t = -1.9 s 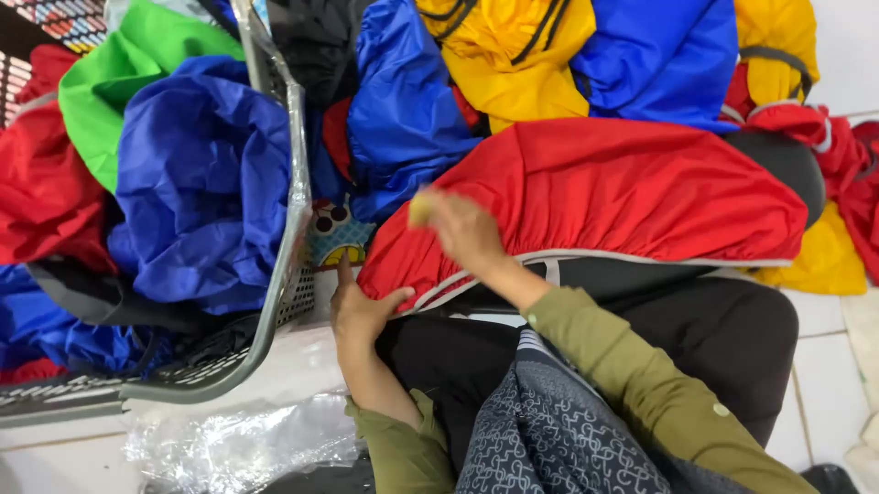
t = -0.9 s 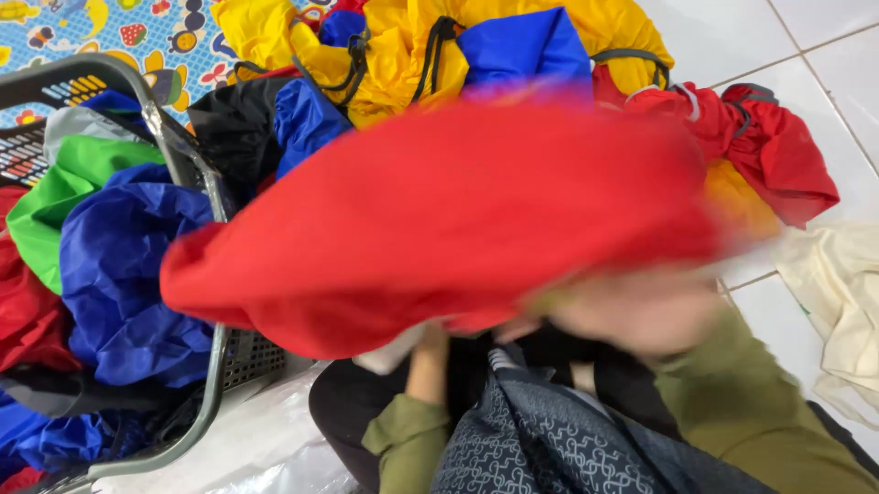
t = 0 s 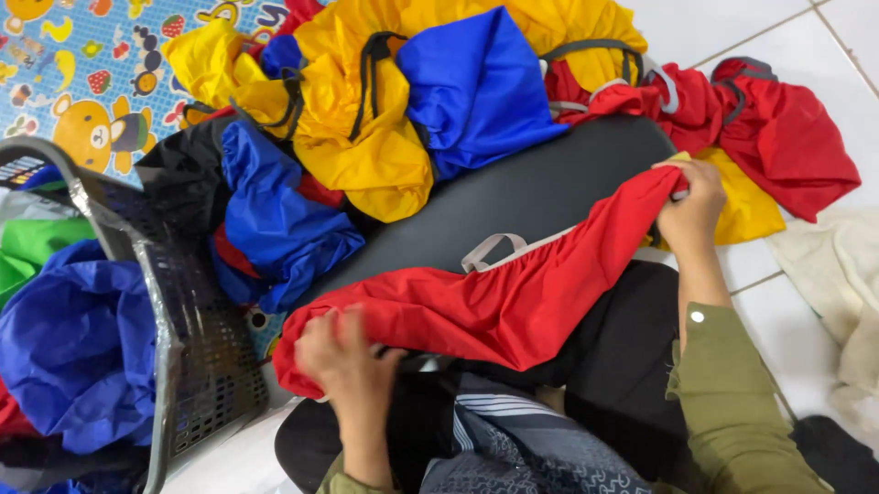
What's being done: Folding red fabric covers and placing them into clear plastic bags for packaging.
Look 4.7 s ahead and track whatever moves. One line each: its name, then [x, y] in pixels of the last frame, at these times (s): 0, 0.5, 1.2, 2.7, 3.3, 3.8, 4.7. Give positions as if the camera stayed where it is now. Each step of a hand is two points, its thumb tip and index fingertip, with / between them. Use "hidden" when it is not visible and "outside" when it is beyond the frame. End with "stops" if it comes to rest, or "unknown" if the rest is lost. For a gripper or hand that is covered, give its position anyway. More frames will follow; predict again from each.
red fabric cover with grey trim: [494, 299] [501, 234] [474, 214] [467, 218] [464, 223] [459, 228] [457, 238]
small yellow sponge: [676, 166] [686, 170] [576, 189] [593, 182] [553, 157] [557, 164] [571, 169]
left hand: [403, 361]/[352, 311] [377, 238]/[378, 270] [598, 273]/[586, 225] [590, 272]/[578, 220] [590, 275]/[579, 221] [597, 283]/[585, 236] [548, 305]/[532, 256]
right hand: [664, 181]/[656, 168] [665, 181]/[670, 194] [583, 206]/[565, 192] [595, 194]/[597, 167] [549, 160]/[567, 145] [549, 169]/[569, 154] [568, 171]/[592, 169]

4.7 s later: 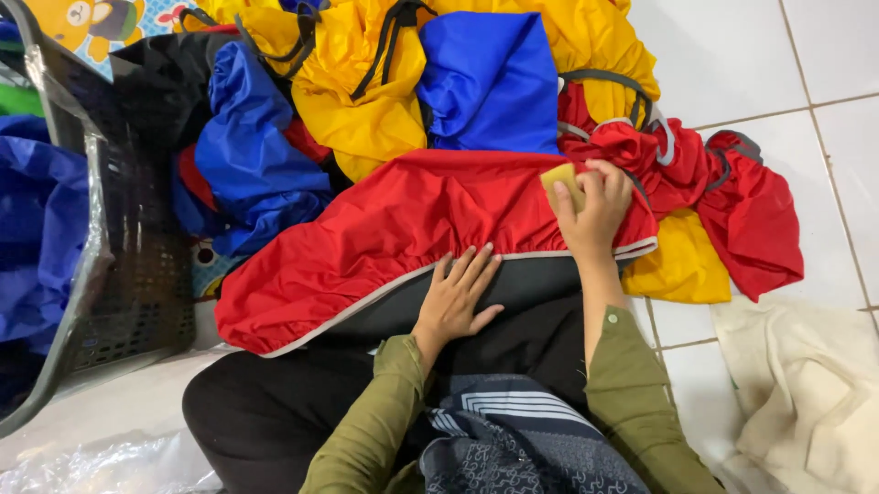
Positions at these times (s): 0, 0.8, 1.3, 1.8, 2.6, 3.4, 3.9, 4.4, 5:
red fabric cover with grey trim: [433, 220] [428, 215] [432, 214] [433, 214] [430, 245] [431, 239] [433, 236] [425, 244] [425, 241]
small yellow sponge: [560, 184] [478, 233] [472, 229] [566, 202] [589, 250] [460, 251] [433, 255] [483, 164] [424, 182]
left hand: [503, 308]/[501, 256] [500, 303]/[492, 255] [502, 304]/[494, 257] [467, 282]/[466, 261] [442, 305]/[451, 286] [484, 321]/[491, 287] [485, 324]/[490, 288] [442, 336]/[448, 287] [438, 336]/[447, 291]
right hand: [557, 184]/[579, 189] [477, 243]/[475, 215] [472, 235]/[468, 207] [565, 219]/[561, 203] [565, 289]/[569, 267] [463, 267]/[455, 253] [437, 271]/[429, 262] [483, 172]/[486, 156] [431, 187]/[432, 175]

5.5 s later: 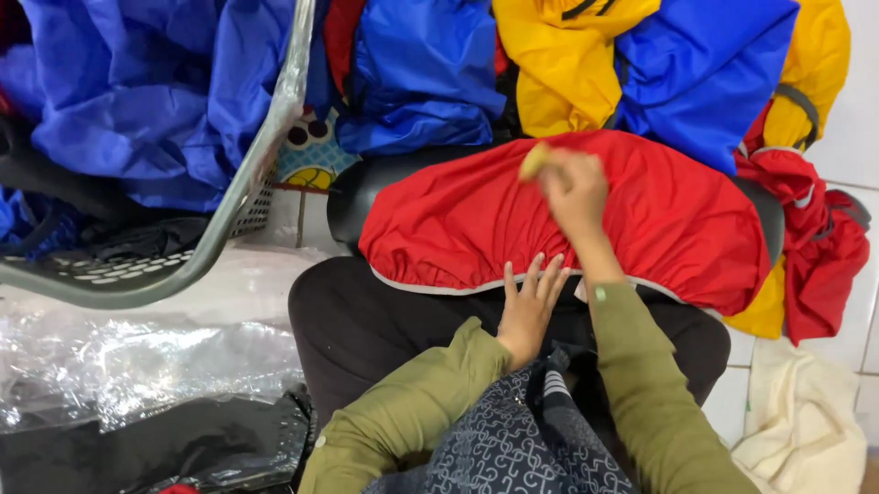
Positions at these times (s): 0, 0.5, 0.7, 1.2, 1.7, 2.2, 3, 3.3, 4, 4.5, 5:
red fabric cover with grey trim: [563, 213] [573, 215] [577, 218] [576, 216] [568, 222] [559, 217] [568, 217] [570, 213] [585, 212] [587, 219] [576, 224]
small yellow sponge: [536, 162] [511, 159] [526, 156] [464, 175] [414, 179] [413, 169] [470, 142] [427, 234] [480, 219] [517, 248] [564, 263]
left hand: [535, 315]/[565, 270] [516, 329]/[519, 269] [520, 327]/[521, 270] [516, 326]/[516, 271] [418, 250]/[367, 216] [407, 246]/[370, 221] [401, 250]/[368, 224] [401, 247]/[369, 222] [488, 266]/[496, 265] [479, 279]/[494, 271] [477, 287]/[474, 274]
right hand: [544, 169]/[550, 160] [516, 173]/[522, 161] [521, 166]/[532, 169] [495, 147]/[489, 157] [420, 201]/[447, 211] [420, 192]/[415, 171] [492, 155]/[475, 140] [455, 220]/[443, 224] [499, 234]/[488, 221] [523, 270]/[523, 255] [575, 277]/[574, 268]

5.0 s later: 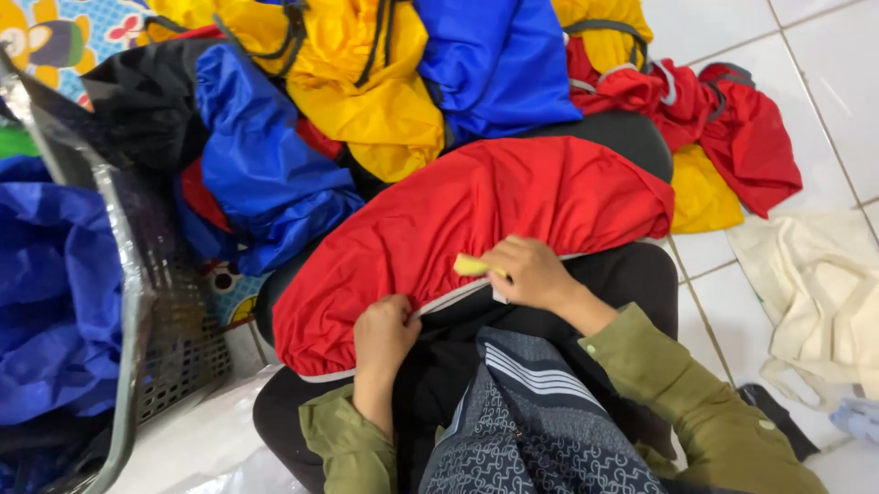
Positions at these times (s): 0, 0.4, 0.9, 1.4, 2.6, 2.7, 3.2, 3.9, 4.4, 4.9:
red fabric cover with grey trim: [467, 226] [468, 230] [464, 228] [455, 235] [455, 231] [455, 231] [488, 208] stops
small yellow sponge: [472, 265] [754, 193] [800, 209] [622, 215] [581, 238] [581, 241] [574, 260] [483, 352] [306, 235] [325, 237]
left hand: [415, 323]/[406, 314] [444, 322]/[410, 303] [601, 252]/[618, 219] [513, 237]/[519, 217] [360, 350]/[304, 368] [353, 353]/[322, 367] [473, 238]/[478, 250] [525, 273]/[497, 241] [503, 275]/[486, 248] [502, 268]/[484, 246]
right hand: [488, 272]/[483, 265] [713, 183]/[698, 182] [672, 213]/[699, 190] [540, 249]/[546, 211] [531, 252]/[529, 220] [528, 249]/[528, 217] [515, 251]/[532, 220] [533, 263]/[547, 213] [356, 221]/[375, 201] [403, 217]/[392, 202]

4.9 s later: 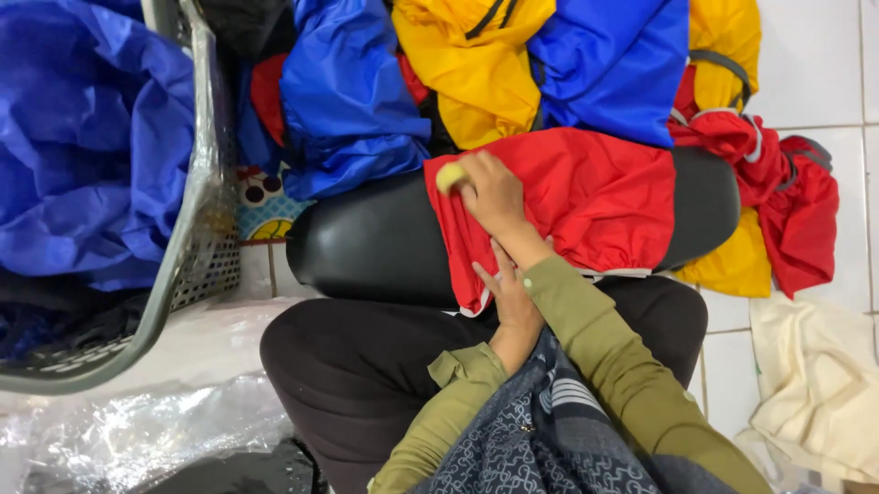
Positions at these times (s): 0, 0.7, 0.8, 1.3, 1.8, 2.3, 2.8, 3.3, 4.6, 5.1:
red fabric cover with grey trim: [552, 209] [543, 209] [536, 209] [549, 210] [549, 211] [544, 208] [513, 218] [517, 216] [506, 211] [509, 215]
small yellow sponge: [450, 177] [664, 152] [819, 172] outside [862, 160] [832, 225] [832, 225] [832, 225] [552, 129] [647, 190]
left hand: [544, 266]/[533, 239] [562, 275]/[563, 244] [581, 297]/[598, 272] [591, 293]/[608, 265] [589, 290]/[607, 264] [607, 289]/[614, 255] [587, 293]/[556, 259] [622, 313]/[612, 268] [600, 277]/[568, 231] [587, 276]/[568, 236]
right hand: [464, 186]/[459, 167] [554, 175]/[564, 163] [618, 196]/[632, 188] [694, 168]/[700, 173] [695, 170]/[726, 165] [611, 253]/[647, 233] [531, 263]/[552, 220] [531, 254]/[547, 217] [534, 146]/[528, 130] [628, 205]/[647, 195]

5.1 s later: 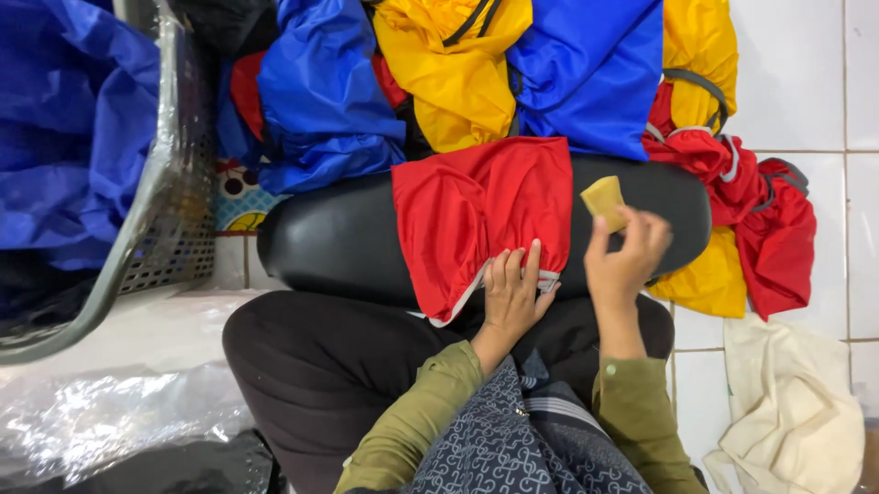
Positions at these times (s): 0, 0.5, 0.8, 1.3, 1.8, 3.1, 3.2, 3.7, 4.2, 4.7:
red fabric cover with grey trim: [483, 220] [462, 243] [455, 246] [449, 253] [490, 219] [490, 215] [494, 215] [496, 218] [482, 226] [518, 212]
small yellow sponge: [604, 200] [613, 215] [613, 215] [613, 215] [603, 207] [462, 203] [454, 242] [489, 250] [607, 206] [636, 213]
left hand: [557, 285]/[538, 244] [493, 287]/[479, 278] [460, 302]/[447, 292] [451, 311]/[389, 291] [449, 257]/[447, 219] [497, 294]/[425, 237] [490, 294]/[427, 235] [489, 276]/[434, 237] [470, 264]/[425, 215] [506, 285]/[525, 261]
right hand: [598, 216]/[617, 207] [480, 288]/[503, 252] [478, 279]/[488, 247] [440, 292]/[441, 257] [589, 215]/[627, 178] [445, 207]/[453, 204] [450, 249]/[457, 237] [480, 254]/[488, 240] [604, 188]/[611, 196] [656, 197]/[648, 197]

